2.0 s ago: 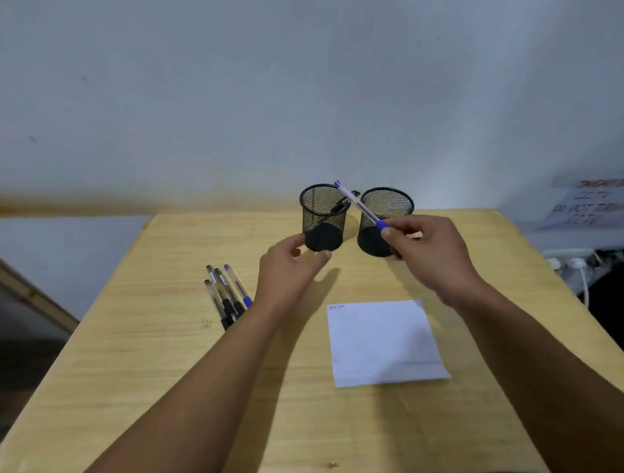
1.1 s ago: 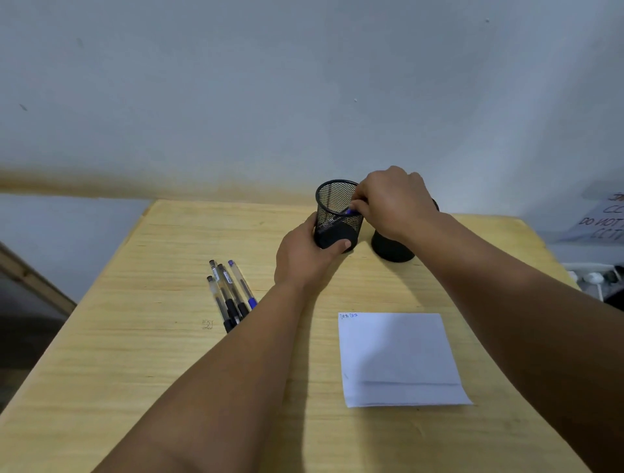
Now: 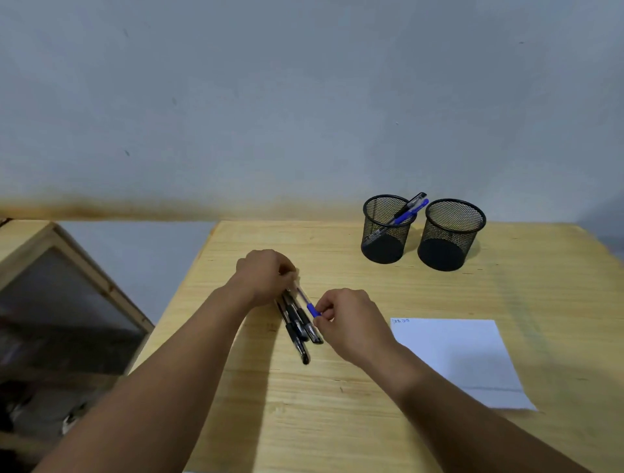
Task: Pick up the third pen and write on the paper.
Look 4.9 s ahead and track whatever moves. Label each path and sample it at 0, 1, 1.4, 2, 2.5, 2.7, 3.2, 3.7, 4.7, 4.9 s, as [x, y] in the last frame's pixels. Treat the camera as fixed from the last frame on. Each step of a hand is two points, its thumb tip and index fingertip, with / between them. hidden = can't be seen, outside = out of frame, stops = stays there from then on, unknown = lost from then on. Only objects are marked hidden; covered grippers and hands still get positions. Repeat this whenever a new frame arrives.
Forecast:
blue pen with clear barrel: [306, 301] [564, 354] [607, 376] [575, 369] [555, 340] [543, 315] [492, 318] [487, 313] [481, 314] [480, 315]
blue pen cap: [356, 335] [448, 350] [429, 367] [386, 316] [380, 299] stops
white sheet of paper: [458, 362] [458, 362] [458, 362] [458, 362] [458, 362] [462, 366] [461, 371] stops
left hand: [293, 269]/[295, 275] [438, 339]/[442, 348] [401, 354]/[404, 367] [359, 317]/[364, 323] [388, 347]/[386, 324] [407, 351]/[396, 326] [414, 366]/[403, 330] [423, 376]/[401, 329] [428, 375]/[408, 318] [427, 374]/[408, 318]
right hand: [318, 315]/[315, 311] [448, 345]/[458, 354] [473, 366]/[478, 368] [467, 354]/[466, 350] [456, 336]/[462, 326] [455, 312]/[459, 303] [438, 316]/[442, 314] [435, 319]/[438, 320] stops

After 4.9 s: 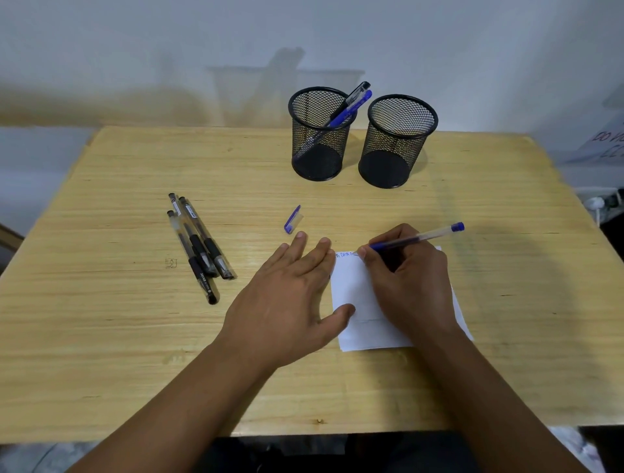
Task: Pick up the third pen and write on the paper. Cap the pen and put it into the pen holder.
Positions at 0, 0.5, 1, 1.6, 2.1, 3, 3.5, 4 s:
blue pen with clear barrel: [411, 239] [414, 238] [417, 236] [415, 237] [417, 236] [465, 247] [456, 250] [407, 241]
blue pen cap: [293, 219] [293, 219] [293, 219] [293, 219] [293, 219] [293, 219] [297, 222] [324, 256]
left hand: [352, 304]/[338, 244] [353, 305]/[339, 243] [352, 305]/[338, 246] [353, 305]/[338, 245] [352, 305]/[338, 245] [327, 269]/[325, 244] [291, 224]/[291, 224] [311, 262]/[309, 261]
right hand: [364, 246]/[371, 249] [367, 245]/[372, 247] [369, 245]/[375, 245] [367, 246]/[376, 248] [368, 245]/[377, 246] [406, 256]/[407, 247] [409, 253]/[411, 244] [363, 248]/[368, 243]

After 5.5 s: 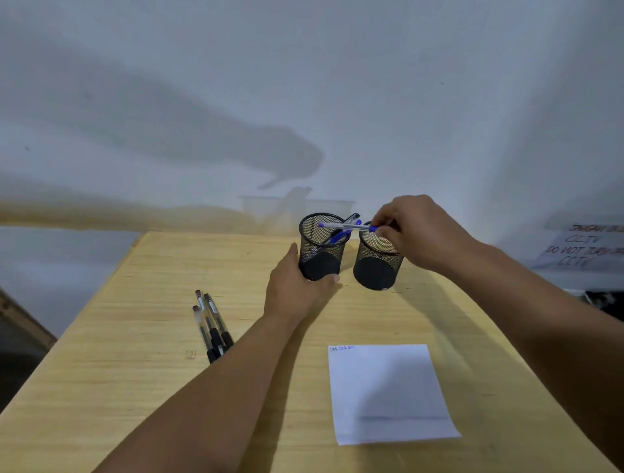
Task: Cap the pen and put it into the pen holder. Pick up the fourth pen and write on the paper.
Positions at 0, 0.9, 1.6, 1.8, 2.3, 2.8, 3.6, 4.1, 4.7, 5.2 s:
blue pen with clear barrel: [356, 227] [333, 238] stops
black pen with clear barrel: [219, 323] [219, 323] [219, 323] [214, 329] [229, 320] [338, 348] [435, 378] [440, 380] [451, 378] [451, 363]
black pen cap: [237, 361] [237, 361] [237, 361] [252, 366] [293, 381] [342, 398] [365, 370] [365, 369] [319, 333] [311, 328]
left hand: [338, 276]/[313, 261] [330, 273]/[316, 262] [210, 292]/[208, 280] [208, 297]/[207, 293] [223, 283]/[220, 276] [334, 302]/[333, 281] [368, 371]/[377, 380] [364, 365]/[374, 374] [314, 339]/[318, 330] [324, 353]/[317, 326]
right hand: [379, 225]/[371, 225] [337, 223]/[335, 215] [234, 347]/[236, 345] [226, 359]/[230, 351] [247, 359]/[244, 336] [334, 369]/[340, 376] [378, 375]/[381, 363] [384, 378]/[387, 369] [397, 369]/[397, 357] [396, 358]/[401, 348]

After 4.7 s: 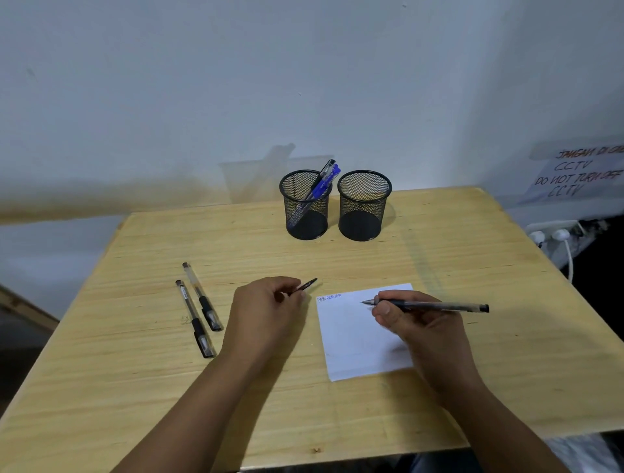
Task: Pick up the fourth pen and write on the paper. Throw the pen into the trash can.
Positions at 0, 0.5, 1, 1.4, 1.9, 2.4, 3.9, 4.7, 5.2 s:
black pen with clear barrel: [426, 306] [428, 294] [394, 276] [390, 277] [389, 279] [412, 271] [448, 310] outside outside
black pen cap: [305, 286] [297, 282] [294, 284] [294, 284] [294, 284] [294, 284] [382, 311] outside outside
left hand: [300, 291]/[304, 283] [310, 303]/[302, 280] [341, 343]/[323, 308] [340, 343]/[322, 308] [339, 344]/[321, 306] [343, 342]/[324, 300] [370, 312]/[382, 307] outside outside
right hand: [378, 307]/[377, 296] [378, 298]/[381, 287] [355, 284]/[360, 286] [353, 286]/[357, 288] [353, 288]/[358, 289] [371, 277]/[383, 268] [407, 309]/[410, 303] outside outside

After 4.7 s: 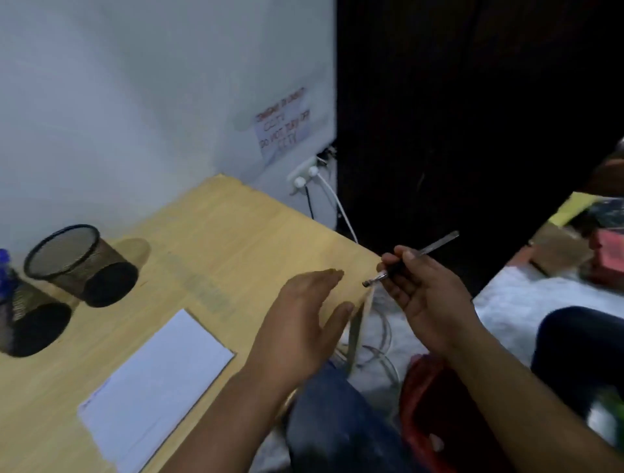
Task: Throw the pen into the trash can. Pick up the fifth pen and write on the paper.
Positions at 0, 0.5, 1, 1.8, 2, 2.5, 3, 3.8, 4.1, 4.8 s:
black pen with clear barrel: [410, 259] [481, 398] [477, 416] hidden hidden hidden hidden hidden hidden hidden
black pen cap: [373, 280] [452, 404] [447, 416] hidden hidden hidden hidden hidden hidden hidden
black pen with barcode label: outside outside outside outside outside outside outside [34, 393] [111, 346] [140, 355]
black pen cap: outside outside outside outside outside outside outside [31, 460] [72, 409] [49, 431]
left hand: [349, 303]/[341, 272] [398, 302]/[390, 255] [397, 303]/[390, 255] [323, 276]/[312, 239] [239, 298]/[232, 264] outside outside outside [72, 414]/[74, 411] [45, 433]/[65, 422]
right hand: [405, 254]/[395, 249] [470, 389]/[461, 384] [483, 429]/[474, 428] [428, 277]/[424, 260] [353, 263]/[344, 247] [86, 407]/[60, 411] outside [29, 445]/[25, 437] [83, 397]/[89, 384] [102, 394]/[86, 396]

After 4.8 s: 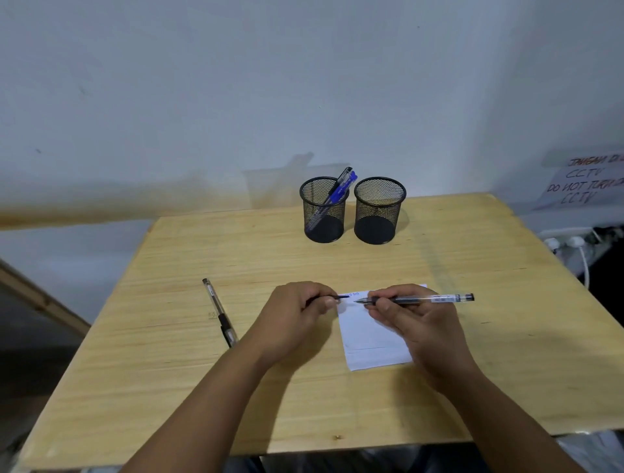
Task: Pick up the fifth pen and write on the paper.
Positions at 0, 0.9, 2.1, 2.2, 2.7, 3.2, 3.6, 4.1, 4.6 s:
black pen with barcode label: [416, 299] [434, 298] [404, 277] [405, 277] [402, 278] [405, 278] [404, 276] [408, 276] [409, 275]
black pen cap: [333, 298] [300, 291] stops
left hand: [332, 298]/[343, 301] [302, 298]/[298, 275] [352, 333]/[343, 294] stops
right hand: [377, 304]/[375, 299] [390, 302]/[395, 294] [369, 283]/[376, 285] [370, 282]/[377, 285] [369, 285]/[374, 287] [371, 286]/[377, 287] stops

